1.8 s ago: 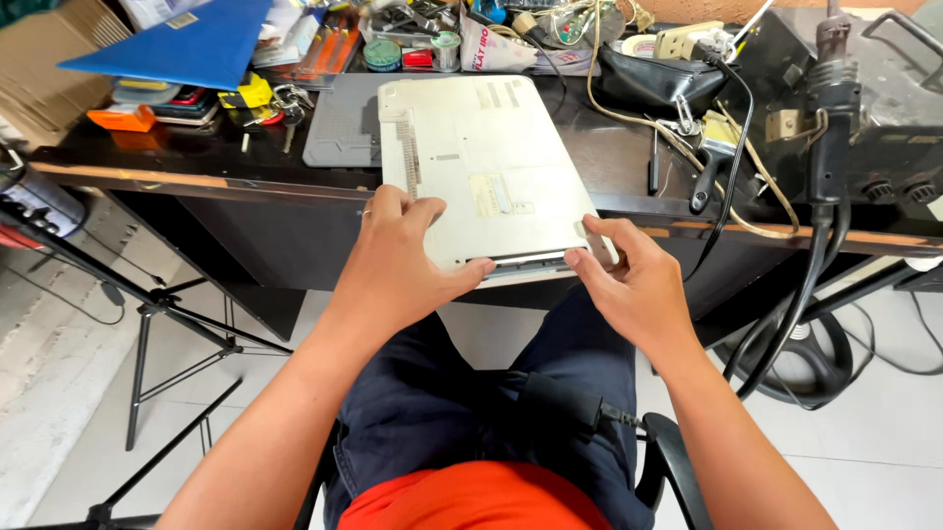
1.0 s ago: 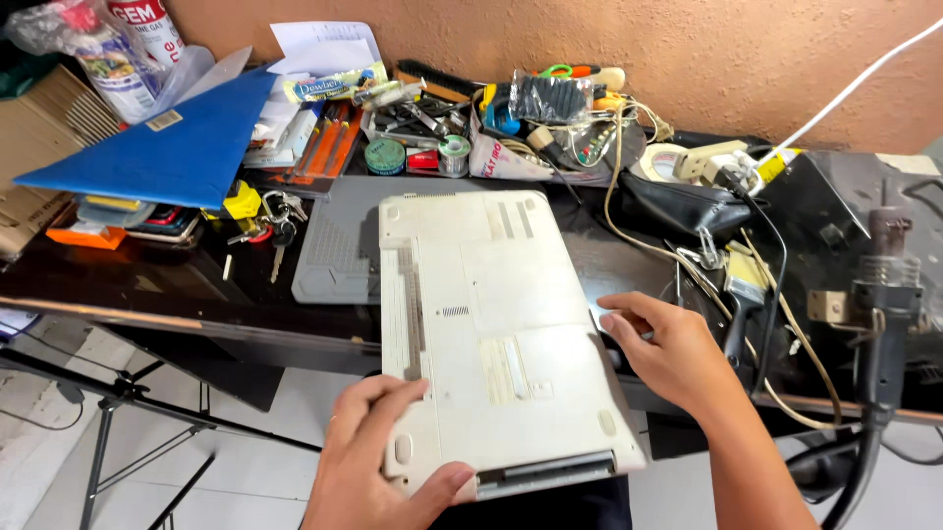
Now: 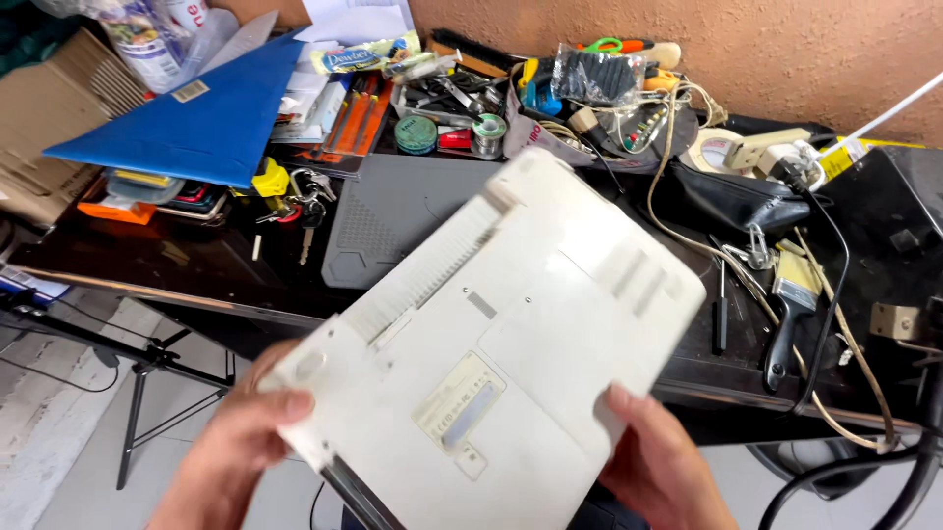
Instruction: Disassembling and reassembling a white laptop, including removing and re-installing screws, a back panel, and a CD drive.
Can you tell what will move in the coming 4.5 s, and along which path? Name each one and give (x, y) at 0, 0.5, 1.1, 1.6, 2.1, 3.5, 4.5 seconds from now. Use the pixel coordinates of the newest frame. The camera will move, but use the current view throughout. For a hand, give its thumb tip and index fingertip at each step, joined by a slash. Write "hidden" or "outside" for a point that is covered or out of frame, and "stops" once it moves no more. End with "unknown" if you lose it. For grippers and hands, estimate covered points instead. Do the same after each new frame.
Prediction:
white laptop: (494, 353) (521, 339) (523, 325) (505, 324) (540, 307) stops
black precision screwdriver: (721, 315) (721, 315) (721, 315) (721, 315) hidden (585, 257) (581, 250)
left hand: (309, 411)/(350, 372) (409, 219)/(413, 224) (428, 201)/(436, 207) (428, 210)/(437, 195) (550, 246)/(565, 240) (552, 276)/(571, 292) (582, 294)/(551, 277)
right hand: (613, 392)/(578, 381) (543, 423)/(551, 382) (536, 402)/(562, 371) (717, 431)/(702, 458) (804, 240)/(808, 226) (578, 239)/(573, 206) (580, 243)/(576, 205)

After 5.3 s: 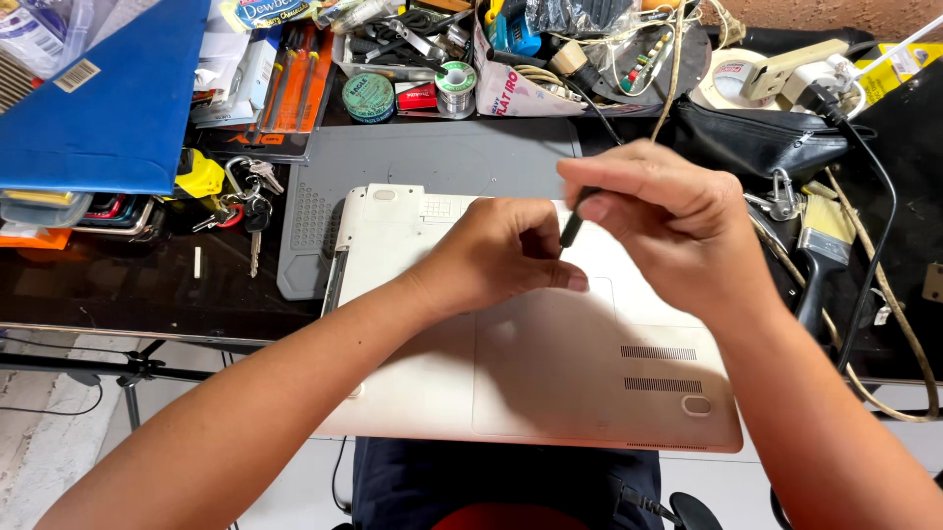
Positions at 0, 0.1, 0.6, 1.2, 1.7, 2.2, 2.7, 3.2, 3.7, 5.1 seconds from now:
white laptop: (530, 324) (530, 324) (530, 324) (530, 324) (530, 324) (530, 324) (530, 324) (530, 324) (485, 300) (576, 209)
black precision screwdriver: (570, 231) (572, 224) (580, 218) (614, 191) (729, 241) (701, 279) stops
tiny laptop screw: hidden hidden hidden (551, 270) (519, 236) (488, 203) (457, 170) (457, 170) hidden hidden
left hand: (586, 285)/(540, 264) (572, 279)/(588, 262) (578, 297)/(579, 260) (539, 275)/(546, 280) (533, 169)/(519, 179) (475, 166)/(492, 176) (347, 113)/(363, 106) (133, 240)/(153, 226) (512, 403)/(529, 371) (525, 251)/(507, 231)
right hand: (584, 206)/(566, 174) (598, 200)/(560, 176) (539, 252)/(542, 227) (588, 229)/(581, 193) (725, 262)/(719, 240) (782, 220)/(763, 213) (728, 202)/(719, 189) (753, 218)/(759, 203) (739, 224)/(733, 218) (826, 288)/(793, 266)

